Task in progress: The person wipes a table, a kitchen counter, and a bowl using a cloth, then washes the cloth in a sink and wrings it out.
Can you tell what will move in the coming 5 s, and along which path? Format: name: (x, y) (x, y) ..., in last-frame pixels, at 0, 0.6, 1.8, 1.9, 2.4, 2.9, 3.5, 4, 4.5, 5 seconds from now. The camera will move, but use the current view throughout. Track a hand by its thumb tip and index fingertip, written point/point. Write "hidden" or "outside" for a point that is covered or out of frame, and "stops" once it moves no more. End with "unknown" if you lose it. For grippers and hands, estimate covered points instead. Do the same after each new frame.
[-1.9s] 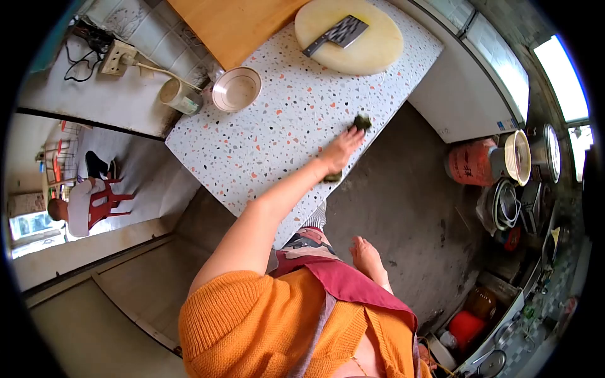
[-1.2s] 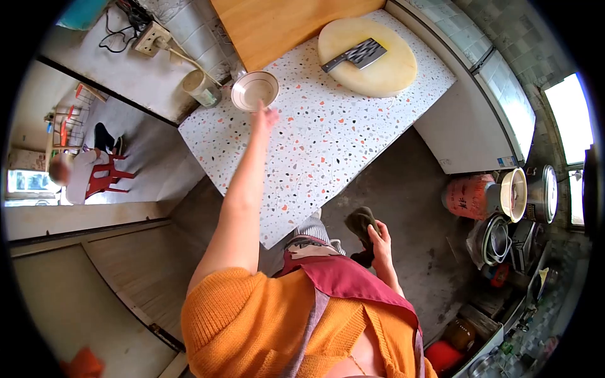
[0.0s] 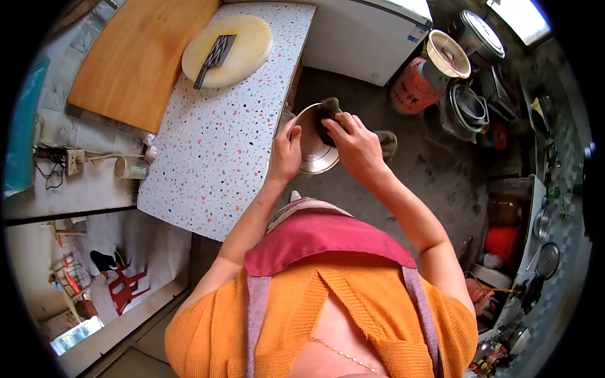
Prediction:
dark green cloth: (330, 121) (337, 120) (321, 169) (334, 128) (362, 183) (370, 203) (418, 167) (446, 174) (485, 146) (498, 162)
cream bowl with striped rim: (314, 140) (342, 125) (320, 118) (310, 127) (201, 134) (163, 152) stops
left hand: (300, 122)/(300, 115) (310, 115)/(312, 105) (296, 108)/(296, 96) (300, 111)/(300, 100) (180, 145)/(191, 142) (159, 160)/(170, 165) (408, 173)/(410, 156) (449, 168)/(452, 160) (482, 141)/(480, 137) (503, 151)/(500, 147)
right hand: (339, 136)/(334, 128) (325, 129)/(332, 118) (327, 153)/(323, 147) (344, 126)/(341, 119) (361, 182)/(361, 180) (372, 201)/(375, 195) (424, 176)/(425, 166) (449, 183)/(452, 172) (489, 151)/(492, 150) (497, 178)/(497, 180)

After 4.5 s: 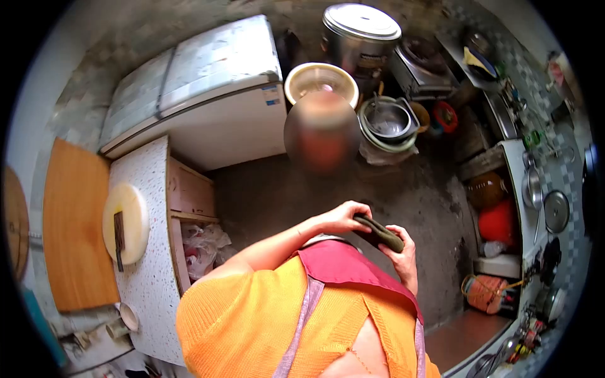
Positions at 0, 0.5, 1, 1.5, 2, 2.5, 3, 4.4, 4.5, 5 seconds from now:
dark green cloth: (378, 232) (427, 211) (460, 185) (496, 157) (504, 137) (513, 115) (504, 115) (507, 115) (503, 127) (502, 121)
left hand: (369, 230)/(368, 222) (426, 200)/(421, 193) (447, 172)/(448, 165) (486, 143)/(488, 139) (500, 123)/(500, 122) (503, 103)/(505, 102) (496, 110)/(496, 109) (505, 119)/(508, 123) (505, 120)/(504, 126) (497, 126)/(499, 130)
right hand: (383, 242)/(389, 236) (433, 229)/(434, 230) (473, 199)/(474, 196) (504, 172)/(506, 173) (513, 150)/(515, 150) (518, 127)/(519, 127) (521, 121)/(514, 118) (510, 121)/(509, 124) (504, 135)/(501, 136) (504, 118)/(505, 120)

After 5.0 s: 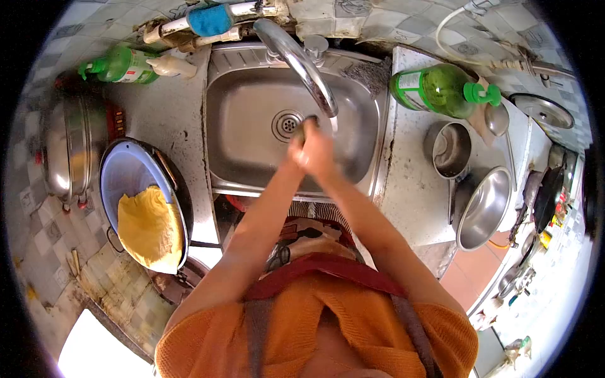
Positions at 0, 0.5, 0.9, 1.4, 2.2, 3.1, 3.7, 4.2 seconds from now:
dark green cloth: (306, 129) (299, 128) (316, 113) (327, 143) (317, 128) (314, 146) (298, 116) (303, 120)
left hand: (307, 121)/(319, 119) (294, 115)/(311, 120) (318, 130)/(324, 132) (313, 123)/(323, 122) (297, 105)/(311, 109) (303, 124)/(316, 127) (277, 104)/(298, 99) (280, 107)/(278, 107)
right hand: (304, 128)/(308, 119) (307, 124)/(307, 129) (340, 114)/(339, 117) (318, 121)/(318, 126) (328, 118)/(322, 117) (311, 103)/(313, 117) (315, 136)/(317, 122) (332, 116)/(332, 118)

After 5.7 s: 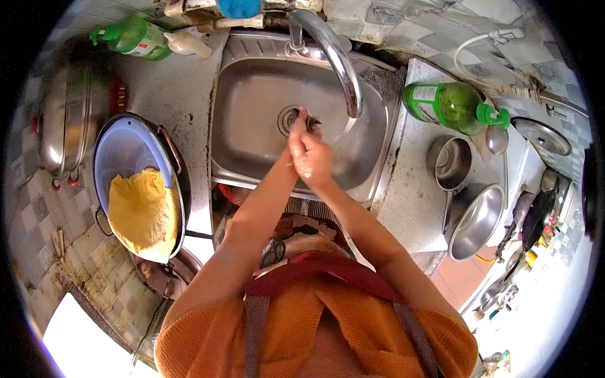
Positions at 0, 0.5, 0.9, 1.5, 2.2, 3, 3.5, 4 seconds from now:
dark green cloth: (310, 125) (331, 146) (324, 134) (342, 152) (442, 122) (314, 149) (317, 129) (321, 133)
left hand: (304, 120)/(316, 124) (324, 119)/(334, 125) (310, 132)/(332, 127) (369, 142)/(366, 130) (479, 132)/(486, 96) (313, 153)/(319, 139) (326, 146)/(316, 115) (327, 141)/(316, 114)
right hand: (311, 122)/(313, 127) (342, 105)/(337, 118) (301, 172)/(306, 151) (519, 145)/(519, 133) (490, 68)/(479, 74) (337, 118)/(342, 113) (312, 128)/(318, 124) (311, 110)/(313, 107)

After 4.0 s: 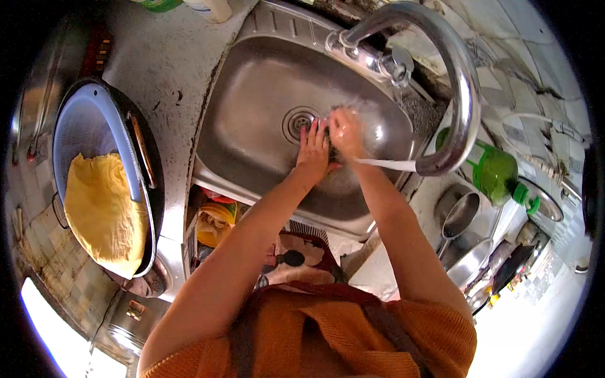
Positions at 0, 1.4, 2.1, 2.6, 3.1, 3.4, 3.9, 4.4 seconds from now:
left hand: (334, 157)/(329, 122) (326, 120)/(325, 96) (335, 147)/(331, 117) (335, 154)/(332, 123) (336, 149)/(329, 120) (331, 154)/(322, 125) (334, 155)/(328, 125) (333, 163)/(329, 136)
right hand: (327, 118)/(330, 115) (361, 145)/(364, 141) (336, 120)/(337, 125) (325, 126)/(327, 129) (324, 103)/(329, 108) (333, 138)/(337, 139) (322, 131)/(325, 133) (322, 110)/(328, 113)

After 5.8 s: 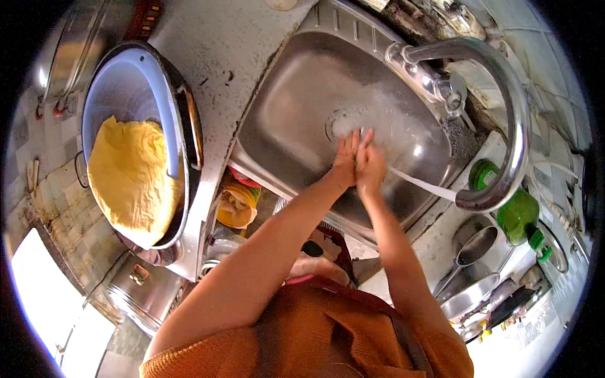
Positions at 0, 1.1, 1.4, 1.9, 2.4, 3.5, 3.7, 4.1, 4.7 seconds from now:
dark green cloth: hidden (372, 152) (376, 139) (380, 154) (365, 155) (375, 128) (369, 137) (372, 143) (378, 149)
left hand: (365, 161)/(364, 134) (375, 139)/(380, 154) (372, 125)/(381, 133) (379, 129)/(389, 138) (366, 134)/(370, 147) (385, 110)/(390, 117) (363, 99)/(381, 112) (371, 121)/(379, 135) (370, 127)/(376, 136)
right hand: (362, 142)/(364, 145) (348, 165)/(353, 165) (370, 148)/(369, 153) (394, 137)/(386, 139) (374, 164)/(377, 158) (395, 140)/(387, 130) (365, 158)/(386, 137) (369, 152)/(370, 157) (402, 126)/(391, 127)

